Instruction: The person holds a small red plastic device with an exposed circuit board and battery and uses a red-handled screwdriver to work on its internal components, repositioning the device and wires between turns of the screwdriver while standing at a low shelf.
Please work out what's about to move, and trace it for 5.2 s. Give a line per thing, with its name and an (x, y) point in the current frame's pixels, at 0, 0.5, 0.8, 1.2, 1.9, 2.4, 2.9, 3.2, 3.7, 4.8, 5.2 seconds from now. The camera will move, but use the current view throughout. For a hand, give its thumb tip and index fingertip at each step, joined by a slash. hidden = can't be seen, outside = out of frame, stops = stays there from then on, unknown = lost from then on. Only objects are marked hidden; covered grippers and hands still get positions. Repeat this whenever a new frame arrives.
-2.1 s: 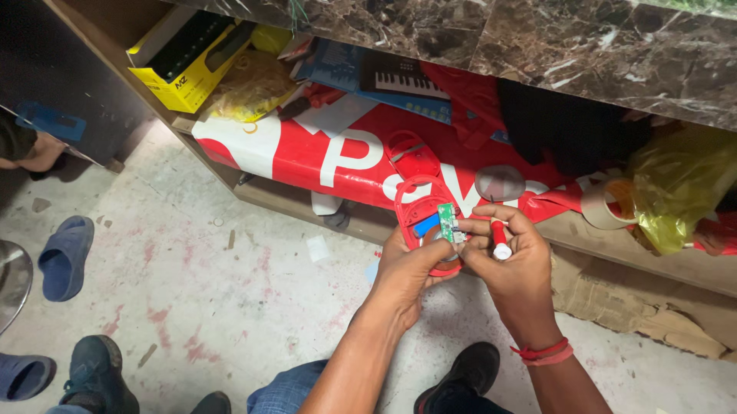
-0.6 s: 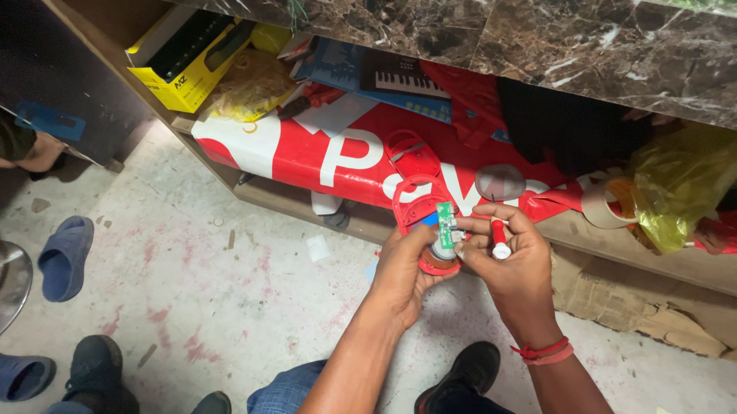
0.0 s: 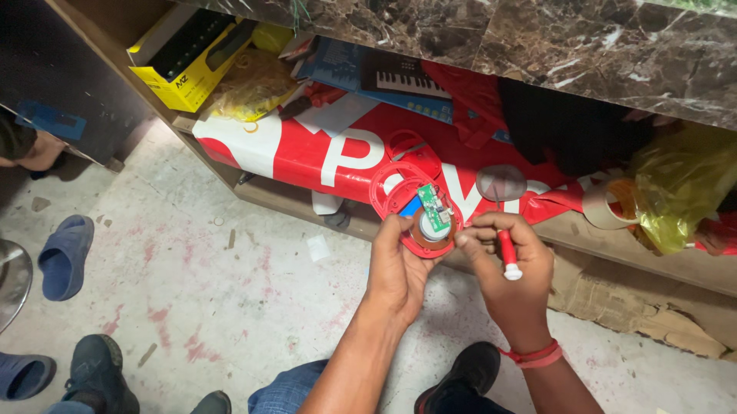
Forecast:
red plastic device with circuit board and blue battery: (420, 214) (423, 216) (424, 216) (424, 216) (433, 221) (432, 219) (437, 226) (437, 224) (436, 221) stops
red-handled screwdriver with white cap: (507, 247) (499, 247) (499, 245) (509, 244) (514, 241) (514, 240) (516, 243) (515, 245) (518, 242) (492, 259) (506, 249)
left hand: (405, 216)/(432, 205) (409, 217)/(438, 208) (409, 218)/(437, 208) (418, 223)/(429, 199) (454, 232)/(446, 204) (452, 231)/(442, 201) (453, 233)/(447, 208) (452, 229)/(449, 210) (439, 220)/(442, 203) (449, 239)/(441, 201) (449, 238)/(444, 204)
right hand: (464, 238)/(475, 223) (451, 248)/(470, 225) (452, 246)/(471, 223) (458, 243)/(477, 219) (471, 241)/(483, 216) (466, 240)/(480, 215) (467, 244)/(488, 217) (465, 240)/(488, 218) (467, 241)/(490, 217) (457, 246)/(470, 238) (458, 246)/(481, 225)

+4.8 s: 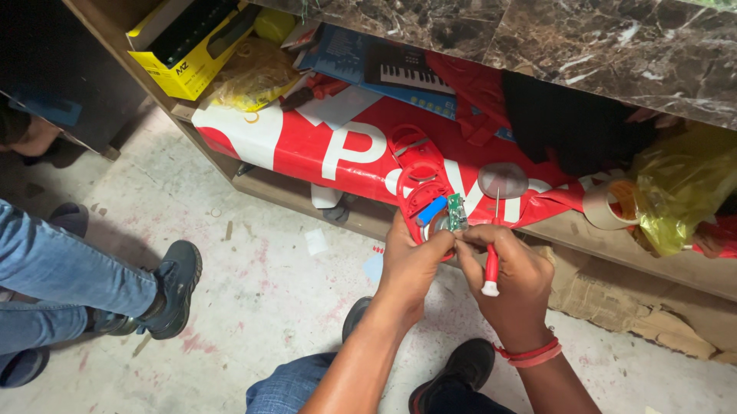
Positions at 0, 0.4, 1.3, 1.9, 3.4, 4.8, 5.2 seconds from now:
red-handled screwdriver with white cap: (493, 256) (507, 247) (511, 236) stops
left hand: (449, 235)/(442, 197) (450, 234)/(446, 200) (450, 239)/(448, 204) (451, 238)/(446, 205) (425, 215)/(434, 201) (450, 232)/(440, 197) (441, 227)/(435, 192)
right hand: (458, 242)/(472, 234) (458, 242)/(482, 222) (459, 244)/(482, 212) (462, 244)/(478, 214) (458, 242)/(476, 220) (463, 241)/(479, 217) (465, 238)/(481, 224)

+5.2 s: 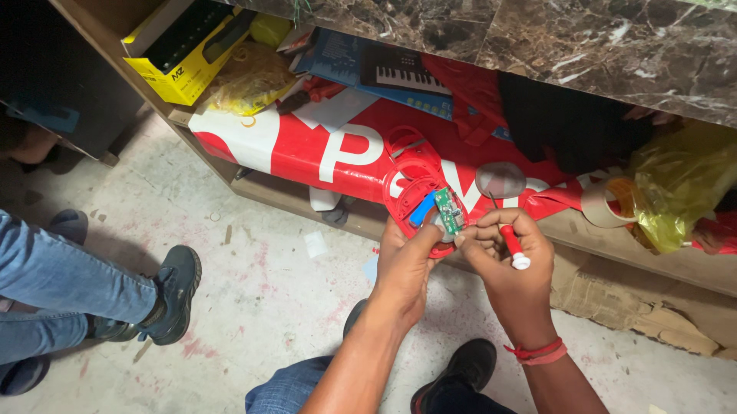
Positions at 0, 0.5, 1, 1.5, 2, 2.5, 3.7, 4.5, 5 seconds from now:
left hand: (439, 228)/(433, 193) (451, 237)/(434, 193) (451, 239)/(436, 193) (455, 237)/(440, 196) (452, 236)/(441, 197) (444, 232)/(439, 200) stops

